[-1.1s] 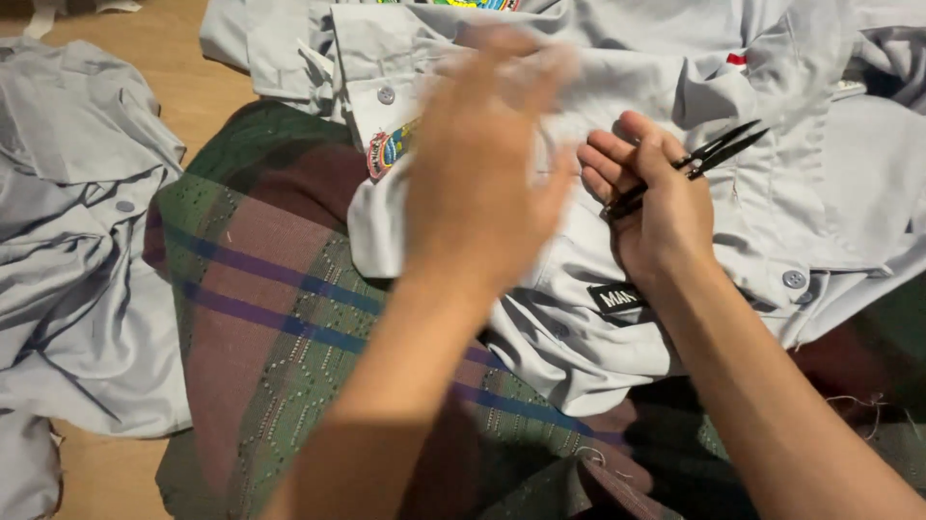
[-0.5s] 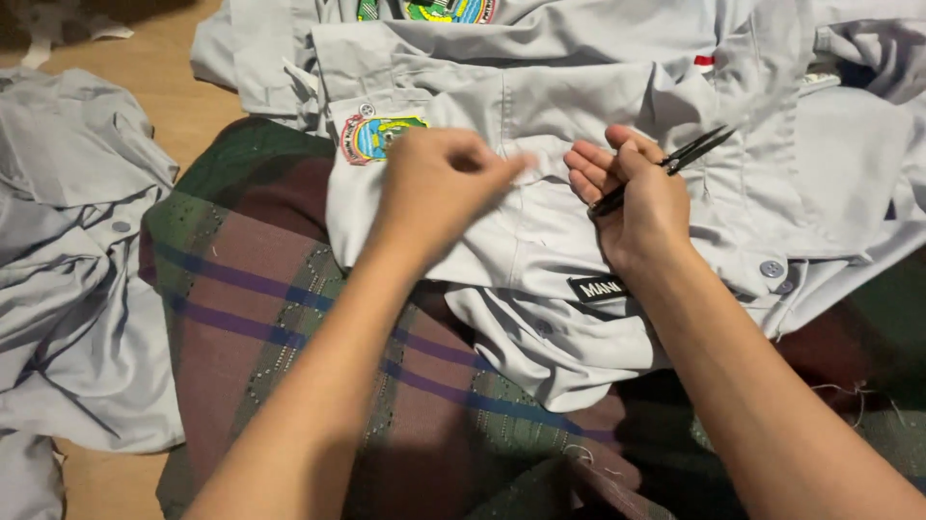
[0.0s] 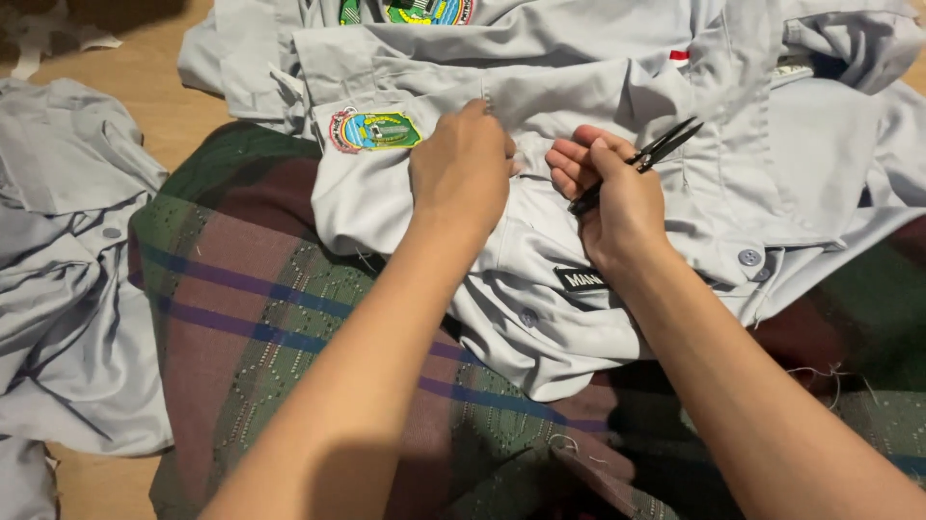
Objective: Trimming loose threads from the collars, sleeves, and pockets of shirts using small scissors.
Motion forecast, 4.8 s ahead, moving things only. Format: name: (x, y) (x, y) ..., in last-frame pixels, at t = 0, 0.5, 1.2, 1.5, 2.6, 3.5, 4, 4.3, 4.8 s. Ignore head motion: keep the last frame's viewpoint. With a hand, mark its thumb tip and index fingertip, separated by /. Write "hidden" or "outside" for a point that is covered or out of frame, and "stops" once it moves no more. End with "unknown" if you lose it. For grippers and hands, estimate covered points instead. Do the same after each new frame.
small black scissors: (641, 162) (639, 160) (637, 154) (650, 132) (640, 149) (646, 54) (643, 67) (661, 35) (569, 32)
light grey shirt with badges: (538, 224) (540, 213) (541, 228) (533, 213) (533, 213) (575, 210) (561, 189) (548, 189) (527, 197)
left hand: (508, 164)/(505, 155) (513, 143)/(503, 155) (503, 164)/(499, 169) (427, 131)/(421, 142) (478, 168)/(484, 152) (579, 191)/(449, 100) (357, 111)/(384, 78) (355, 130)/(369, 126) (358, 156)/(375, 104)
right hand: (602, 140)/(586, 131) (599, 137)/(579, 128) (600, 135)/(579, 125) (611, 114)/(583, 101) (604, 129)/(577, 120) (604, 69)/(618, 100) (615, 90)/(639, 107) (624, 56)/(651, 51) (502, 59)/(506, 48)

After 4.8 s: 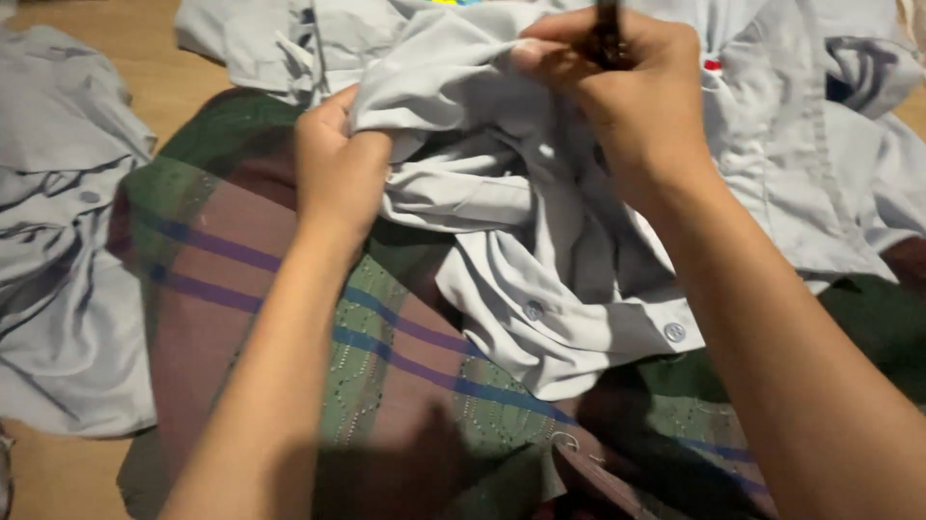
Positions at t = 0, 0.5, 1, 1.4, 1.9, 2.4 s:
small black scissors: (608, 32) (656, 18) (595, 33) (713, 14) (561, 159) (638, 118)
left hand: (374, 139)/(394, 87) (359, 126)/(383, 100) (364, 135)/(381, 94) (363, 132)/(383, 94) (370, 122)/(359, 31) (434, 59)/(424, 12)
right hand: (536, 52)/(542, 41) (589, 44)/(598, 41) (556, 66)/(561, 66) outside (507, 171)/(528, 164) (605, 155)/(611, 51)

